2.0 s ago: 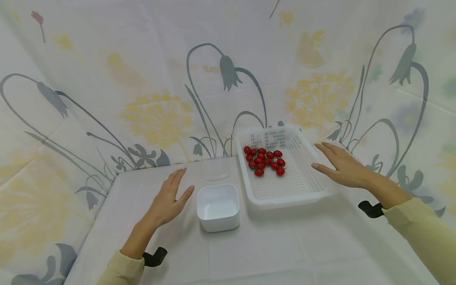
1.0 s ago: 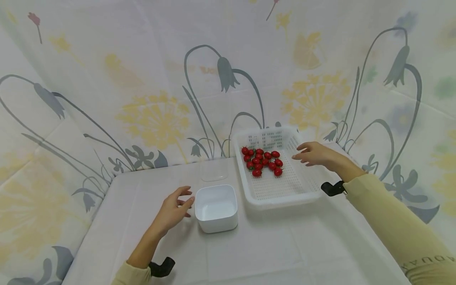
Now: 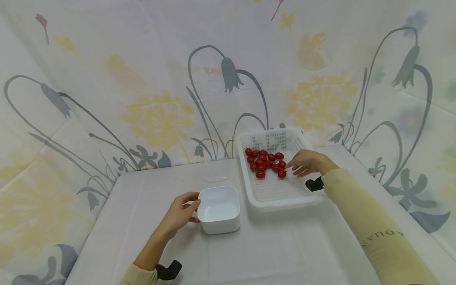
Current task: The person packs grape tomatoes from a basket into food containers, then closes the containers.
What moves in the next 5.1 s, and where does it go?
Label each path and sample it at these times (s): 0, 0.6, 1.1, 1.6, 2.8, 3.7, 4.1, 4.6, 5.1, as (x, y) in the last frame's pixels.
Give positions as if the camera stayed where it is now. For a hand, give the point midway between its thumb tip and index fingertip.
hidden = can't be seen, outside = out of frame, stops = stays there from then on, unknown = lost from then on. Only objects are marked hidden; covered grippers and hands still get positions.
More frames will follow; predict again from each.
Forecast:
red grape tomato: (282, 173) (282, 175) (280, 178) (275, 180) (268, 175) (239, 187) (222, 193) (212, 201) (210, 204)
right hand: (289, 165) (284, 172) (279, 175) (274, 177) (269, 169) (240, 184) (225, 191) (213, 199) (210, 203)

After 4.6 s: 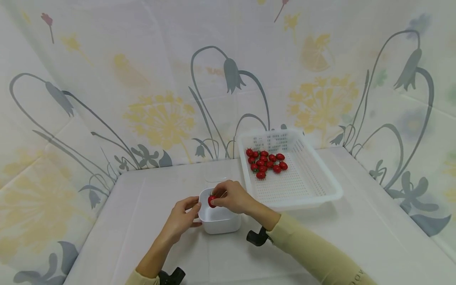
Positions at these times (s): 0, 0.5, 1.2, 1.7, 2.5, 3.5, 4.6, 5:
red grape tomato: (212, 201) (210, 204) (211, 209) stops
right hand: (214, 198) (211, 203) (212, 210) (211, 209) (219, 196) (251, 182) (285, 154) (288, 152)

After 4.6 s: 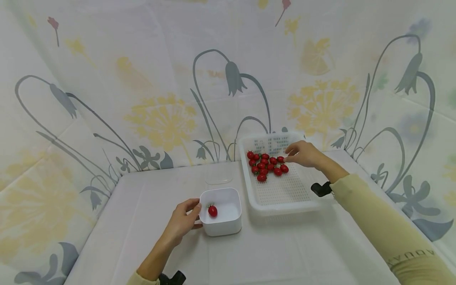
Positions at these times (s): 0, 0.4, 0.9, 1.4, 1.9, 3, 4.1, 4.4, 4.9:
red grape tomato: (284, 169) (284, 169) (284, 169) (284, 169) (284, 169) (283, 171) (274, 163) (272, 167) (263, 173)
right hand: (286, 157) (288, 155) (289, 156) (286, 163) (284, 168) (282, 170) (274, 164) (271, 166) (264, 171)

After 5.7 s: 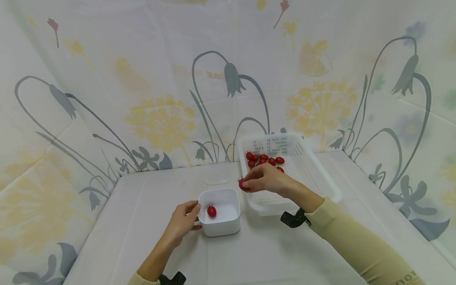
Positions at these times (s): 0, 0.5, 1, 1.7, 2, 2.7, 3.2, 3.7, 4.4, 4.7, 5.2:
red grape tomato: (244, 184) (230, 194) (220, 203) (211, 215) (210, 217) stops
right hand: (245, 184) (231, 193) (221, 203) (214, 214) (213, 217) (212, 219) (213, 213) (218, 204) (248, 183) (262, 172) (276, 159)

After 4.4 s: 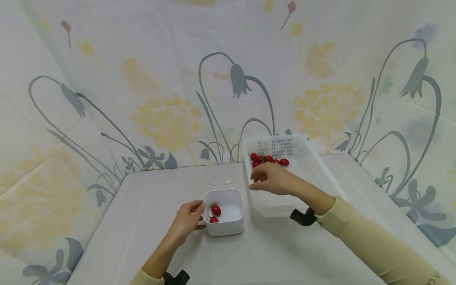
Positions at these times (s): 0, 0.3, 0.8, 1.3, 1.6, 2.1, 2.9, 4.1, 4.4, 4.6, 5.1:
red grape tomato: (284, 172) (284, 172) (284, 172) (284, 172) (284, 172) (284, 172) (284, 175) (280, 173) (279, 173) (278, 174) (273, 177)
right hand: (253, 184) (267, 173) (280, 160) (288, 157) (289, 159) (287, 167) (284, 174) (279, 173) (279, 173) (278, 173) (273, 175)

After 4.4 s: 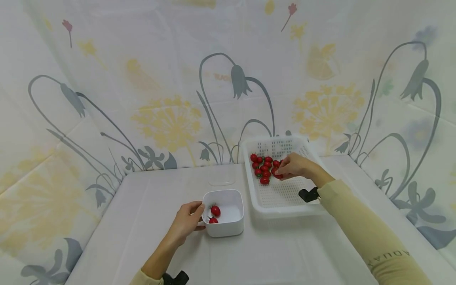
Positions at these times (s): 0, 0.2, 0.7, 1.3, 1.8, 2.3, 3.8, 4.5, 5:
red grape tomato: (279, 174) (278, 175) (273, 178) (265, 181) (255, 185) (242, 190) (212, 214) (214, 217) (216, 218)
right hand: (278, 174) (277, 174) (273, 176) (266, 181) (256, 184) (243, 190) (215, 214) (215, 217) (217, 212)

